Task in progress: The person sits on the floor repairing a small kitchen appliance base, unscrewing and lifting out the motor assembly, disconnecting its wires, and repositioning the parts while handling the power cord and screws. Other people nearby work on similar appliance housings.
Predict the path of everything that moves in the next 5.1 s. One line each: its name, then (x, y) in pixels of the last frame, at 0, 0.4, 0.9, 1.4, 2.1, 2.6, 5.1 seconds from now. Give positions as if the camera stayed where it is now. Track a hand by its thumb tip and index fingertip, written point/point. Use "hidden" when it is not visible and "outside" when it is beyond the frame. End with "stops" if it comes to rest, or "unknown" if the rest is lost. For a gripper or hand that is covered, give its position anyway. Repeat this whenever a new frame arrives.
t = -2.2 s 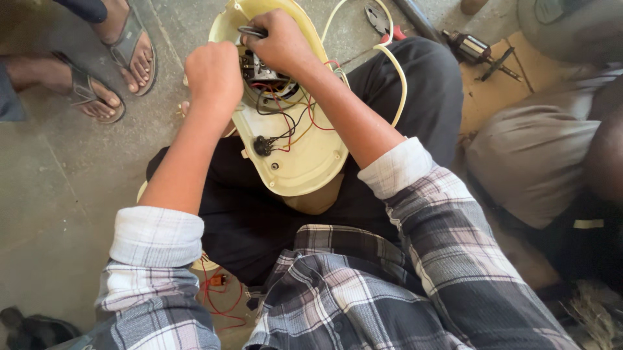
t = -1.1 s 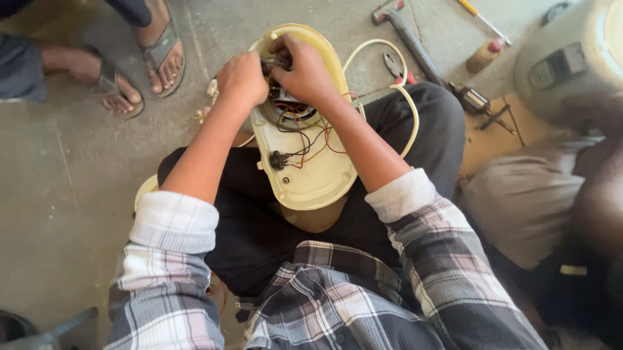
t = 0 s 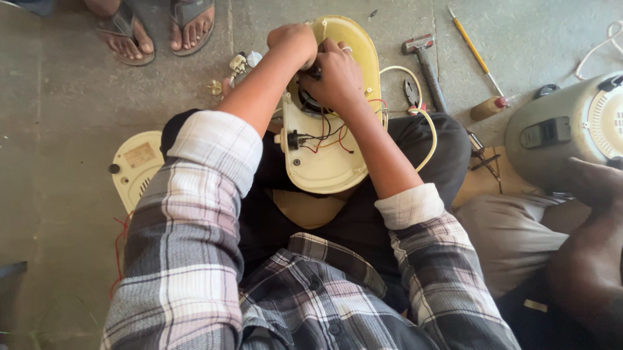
cream plastic mixer base with motor: (329, 115) (335, 104) (340, 101) (340, 95) (350, 102) (354, 100) hidden
left hand: (298, 64)/(299, 56) (304, 39)/(306, 35) (313, 20)/(309, 25) (309, 12)/(305, 23) (320, 15)/(318, 22) (325, 24)/(322, 22) unknown
right hand: (304, 78)/(312, 67) (300, 56)/(324, 40) (299, 50)/(322, 34) (302, 48)/(324, 32) (312, 63)/(321, 51) (316, 66)/(325, 48) unknown

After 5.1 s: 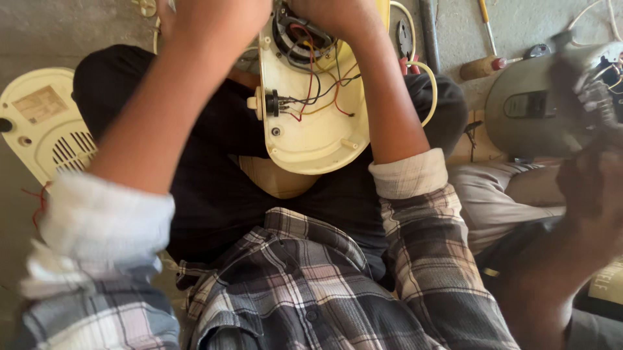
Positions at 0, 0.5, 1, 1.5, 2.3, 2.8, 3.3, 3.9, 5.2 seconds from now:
cream plastic mixer base with motor: hidden hidden (302, 65) (284, 70) (295, 65) (292, 63) stops

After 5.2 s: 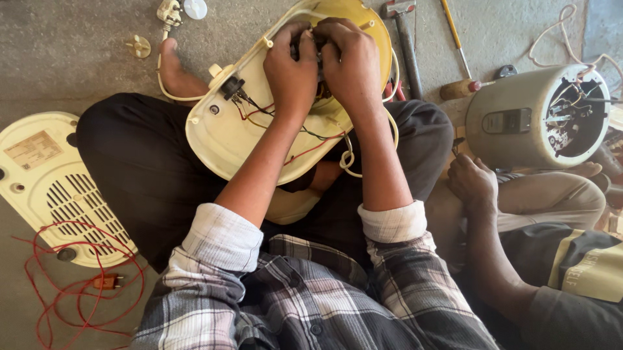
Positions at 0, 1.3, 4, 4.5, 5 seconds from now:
left hand: (306, 34)/(306, 25) (296, 31)/(293, 14) (310, 43)/(312, 50) (312, 41)/(313, 47) (310, 41)/(313, 42)
right hand: (330, 43)/(319, 29) (317, 32)/(305, 12) unknown

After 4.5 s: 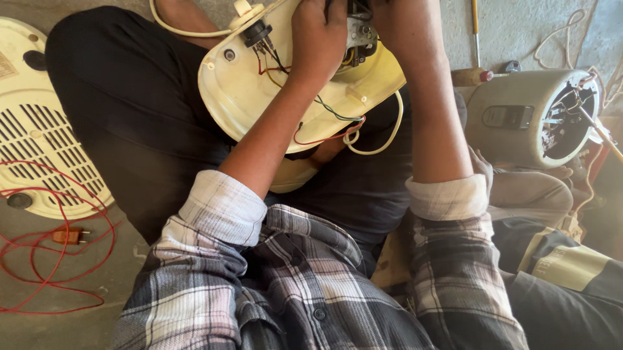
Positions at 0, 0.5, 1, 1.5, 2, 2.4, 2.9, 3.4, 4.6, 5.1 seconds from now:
left hand: outside/(339, 2) outside outside outside/(342, 2) outside outside outside outside outside outside

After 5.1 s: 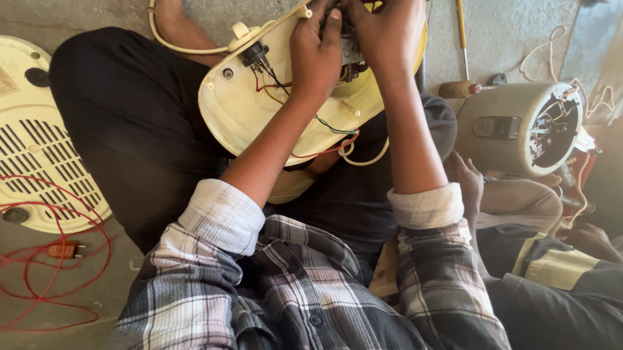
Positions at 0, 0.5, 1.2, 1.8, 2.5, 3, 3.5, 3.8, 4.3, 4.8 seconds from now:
left hand: (335, 13)/outside (336, 12)/(340, 12) (338, 14)/outside (337, 14)/outside (338, 13)/(343, 4) (340, 12)/(342, 3) (348, 11)/(343, 2) (349, 14)/(343, 6) (345, 16)/(344, 5) (340, 18)/(339, 10)
right hand: (351, 0)/outside outside/(371, 5) (361, 9)/outside (360, 12)/outside (363, 8)/outside (372, 18)/(351, 5) (364, 11)/(358, 2) (359, 10)/(359, 3) (357, 12)/(364, 6) (359, 21)/(361, 8)

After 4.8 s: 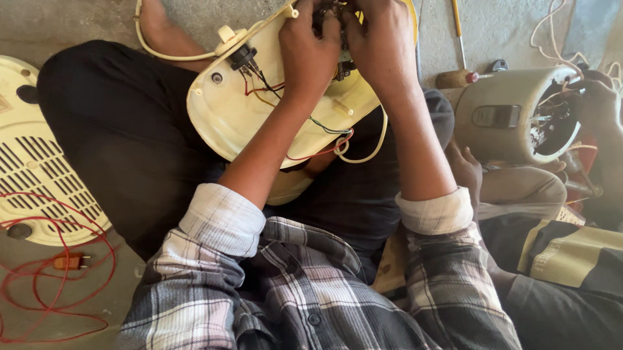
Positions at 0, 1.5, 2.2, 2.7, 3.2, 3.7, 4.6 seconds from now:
left hand: (331, 14)/(329, 6) (326, 16)/(326, 4) (323, 18)/outside (322, 12)/outside (322, 10)/outside (323, 11)/outside (320, 7)/outside
right hand: (350, 16)/(351, 2) (339, 11)/outside (340, 11)/(335, 1) (341, 6)/outside (338, 6)/outside (342, 6)/outside (336, 3)/outside

